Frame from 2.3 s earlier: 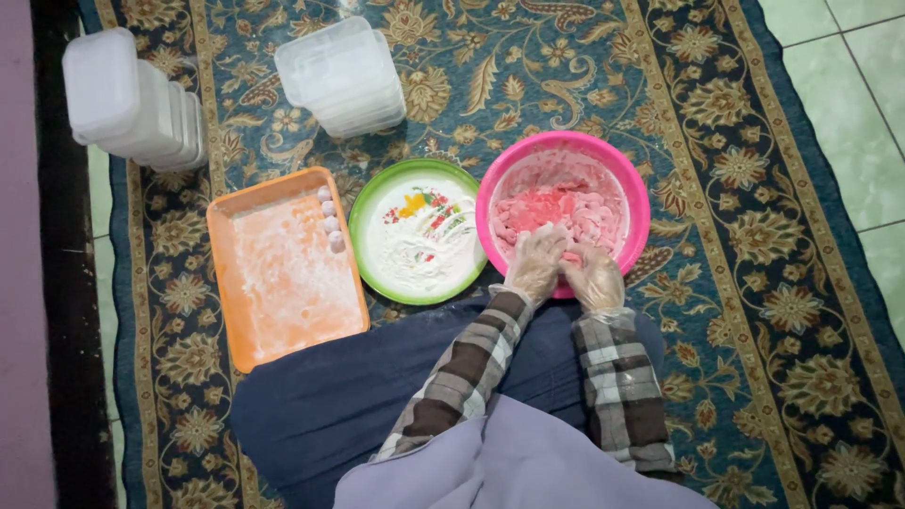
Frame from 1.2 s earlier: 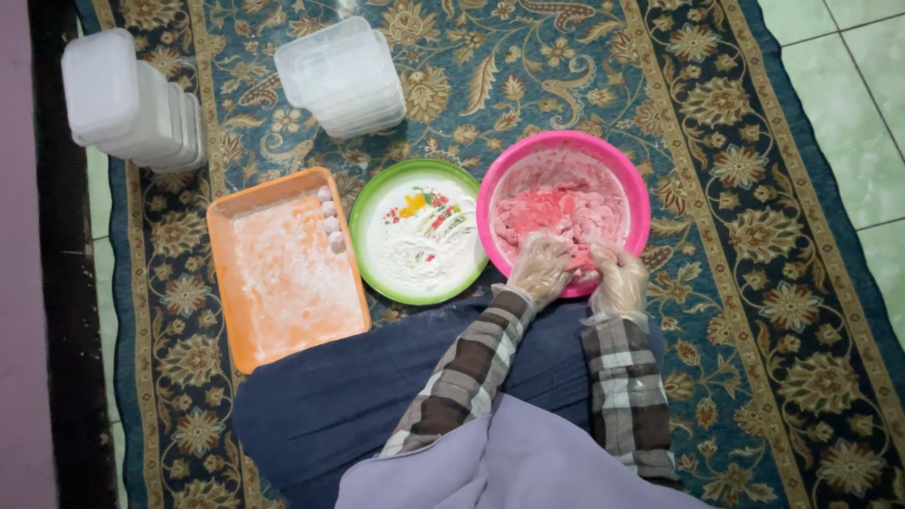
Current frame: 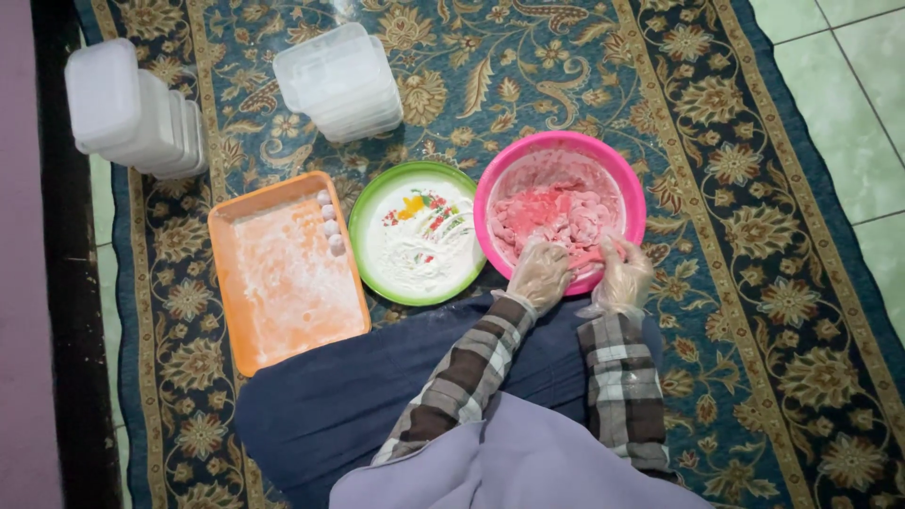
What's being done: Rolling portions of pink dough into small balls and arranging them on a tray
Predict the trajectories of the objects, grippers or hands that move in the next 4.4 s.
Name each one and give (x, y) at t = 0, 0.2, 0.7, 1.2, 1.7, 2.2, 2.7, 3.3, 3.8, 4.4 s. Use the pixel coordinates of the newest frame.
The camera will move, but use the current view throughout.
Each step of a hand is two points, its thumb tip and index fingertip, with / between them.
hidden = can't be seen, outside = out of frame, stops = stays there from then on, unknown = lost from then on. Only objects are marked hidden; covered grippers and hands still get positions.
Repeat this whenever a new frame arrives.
small piece of pink dough: (583, 263) (584, 268) (557, 269) (524, 270) (449, 307) (421, 327) (427, 323) (436, 314) (403, 308) (417, 328)
left hand: (574, 272)/(567, 264) (572, 273)/(565, 265) (578, 273)/(572, 250) (530, 276)/(529, 268) (450, 301)/(451, 286) (431, 317)/(433, 309) (420, 312)/(420, 309) (414, 313)/(412, 308) (422, 308)/(414, 297) (426, 321)/(421, 311)
right hand: (604, 237)/(612, 232) (625, 236)/(633, 229) (619, 235)/(610, 223) (540, 272)/(543, 255) (441, 329)/(450, 281) (398, 338)/(398, 314) (431, 322)/(442, 308) (461, 307)/(471, 292) (421, 339)/(410, 305) (404, 351)/(406, 320)

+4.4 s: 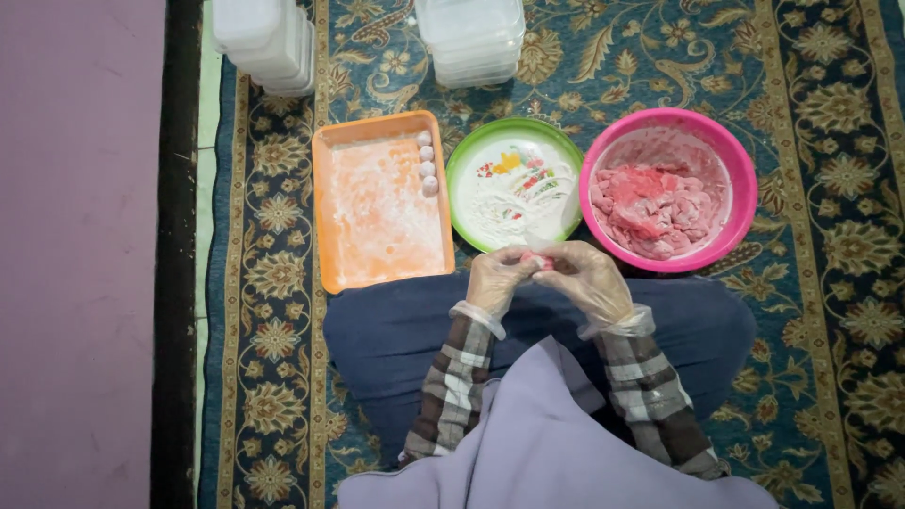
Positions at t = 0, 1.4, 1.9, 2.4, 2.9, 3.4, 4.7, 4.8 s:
small piece of pink dough: (539, 262) (531, 245) (532, 262) (549, 262) (559, 259) (561, 253) (551, 269) (557, 270)
right hand: (532, 277)/(537, 249) (547, 273)/(538, 244) (527, 269)/(528, 247) (563, 268)/(571, 250) (585, 262)/(596, 248) (594, 253)/(607, 236) (555, 277)/(560, 258) (566, 275)/(572, 256)

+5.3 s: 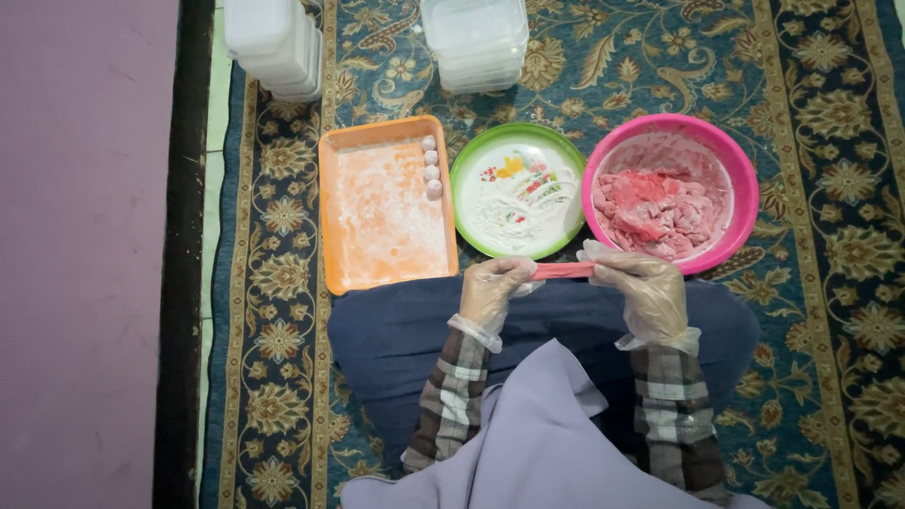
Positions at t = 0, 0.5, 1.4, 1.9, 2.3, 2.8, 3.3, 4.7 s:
small piece of pink dough: (561, 270) (563, 259) (534, 269) (555, 274) (557, 271) (558, 259) (531, 251) (559, 270)
left hand: (534, 265)/(530, 262) (532, 259)/(529, 256) (549, 273)/(539, 256) (553, 273)/(548, 265) (539, 269)/(534, 263) (539, 267)/(531, 256) (532, 257)/(529, 247) (527, 267)/(526, 265)
right hand: (591, 272)/(599, 256) (587, 265)/(591, 247) (531, 279)/(532, 252) (562, 279)/(568, 260) (585, 271)/(590, 257) (577, 267)/(584, 246) (547, 285)/(549, 241) (589, 271)/(595, 255)

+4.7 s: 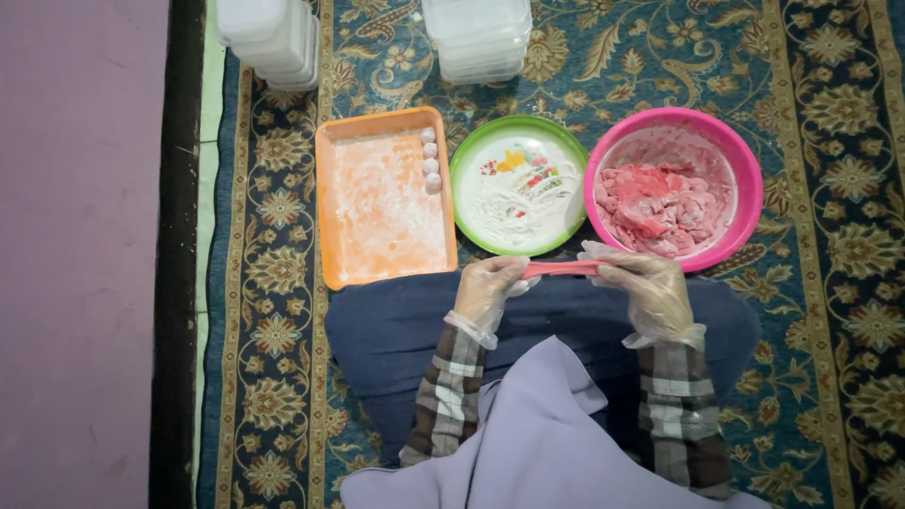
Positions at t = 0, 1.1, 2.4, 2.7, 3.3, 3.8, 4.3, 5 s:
small piece of pink dough: (560, 267) (543, 280) (552, 254) (533, 249) (534, 276) (556, 282) (560, 277) (528, 258)
left hand: (527, 264)/(526, 262) (545, 281)/(538, 270) (527, 256)/(526, 255) (538, 262)/(527, 250) (548, 281)/(539, 271) (547, 276)/(540, 272) (535, 275)/(528, 270) (540, 261)/(526, 249)
right hand: (591, 268)/(597, 253) (534, 292)/(537, 267) (566, 270)/(577, 244) (534, 287)/(532, 246) (534, 287)/(531, 264) (568, 279)/(570, 262) (589, 273)/(593, 256) (550, 278)/(553, 240)

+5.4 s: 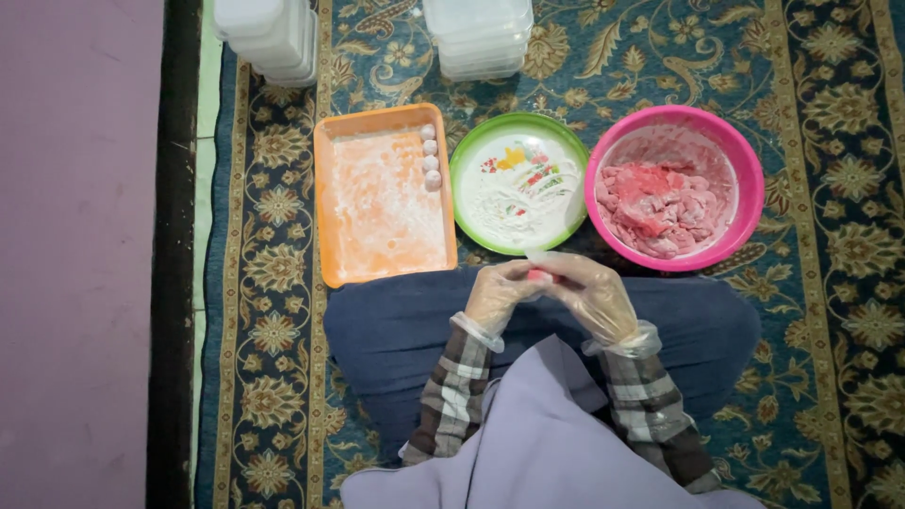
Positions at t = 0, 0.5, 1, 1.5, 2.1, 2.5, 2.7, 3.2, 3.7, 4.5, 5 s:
small piece of pink dough: (539, 276) (554, 275) (561, 274) (543, 249) (543, 271) (546, 275) (552, 275) (561, 274) (554, 252) (529, 256) (536, 272)
left hand: (552, 279)/(543, 262) (546, 274)/(540, 269) (537, 272)/(532, 266) (528, 251)/(534, 249) (555, 282)/(542, 260) (558, 281)/(548, 268) (550, 279)/(542, 266) (541, 274)/(535, 265) (544, 259)/(541, 254) (540, 260)/(534, 249) (548, 278)/(540, 266)
right hand: (530, 284)/(532, 259) (560, 277)/(566, 265) (586, 272)/(593, 260) (561, 271)/(562, 239) (536, 281)/(538, 254) (558, 274)/(563, 263) (569, 273)/(572, 262) (584, 272)/(592, 259) (571, 260)/(572, 244) (546, 300)/(542, 246) (538, 278)/(537, 259)

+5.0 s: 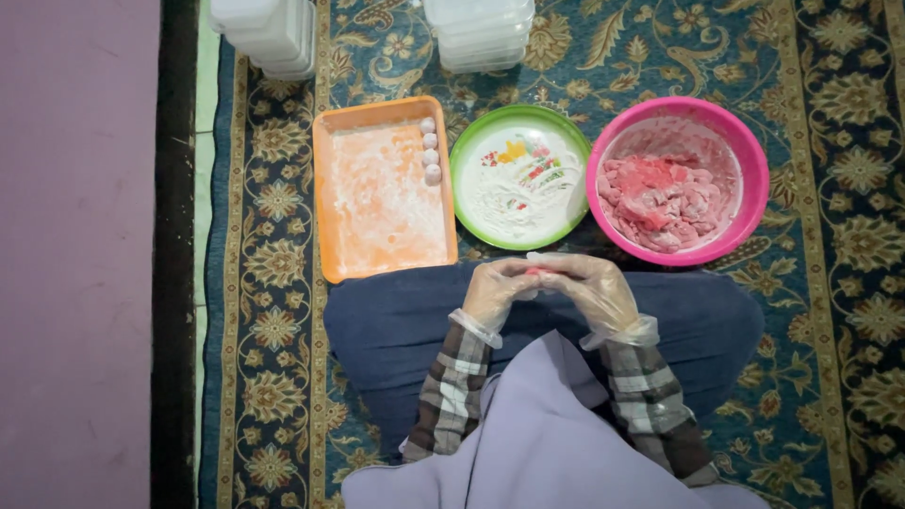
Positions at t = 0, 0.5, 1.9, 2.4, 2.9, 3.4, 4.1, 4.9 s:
small piece of pink dough: (536, 271) (556, 276) (545, 265) (550, 277) (564, 270) (564, 256) (551, 270) (572, 280)
right hand: (537, 278)/(537, 259) (576, 275)/(579, 255) (541, 284)/(550, 242) (552, 281)/(558, 263) (582, 271)/(594, 253) (583, 261)/(593, 242) (543, 283)/(548, 246) (588, 283)/(595, 265)

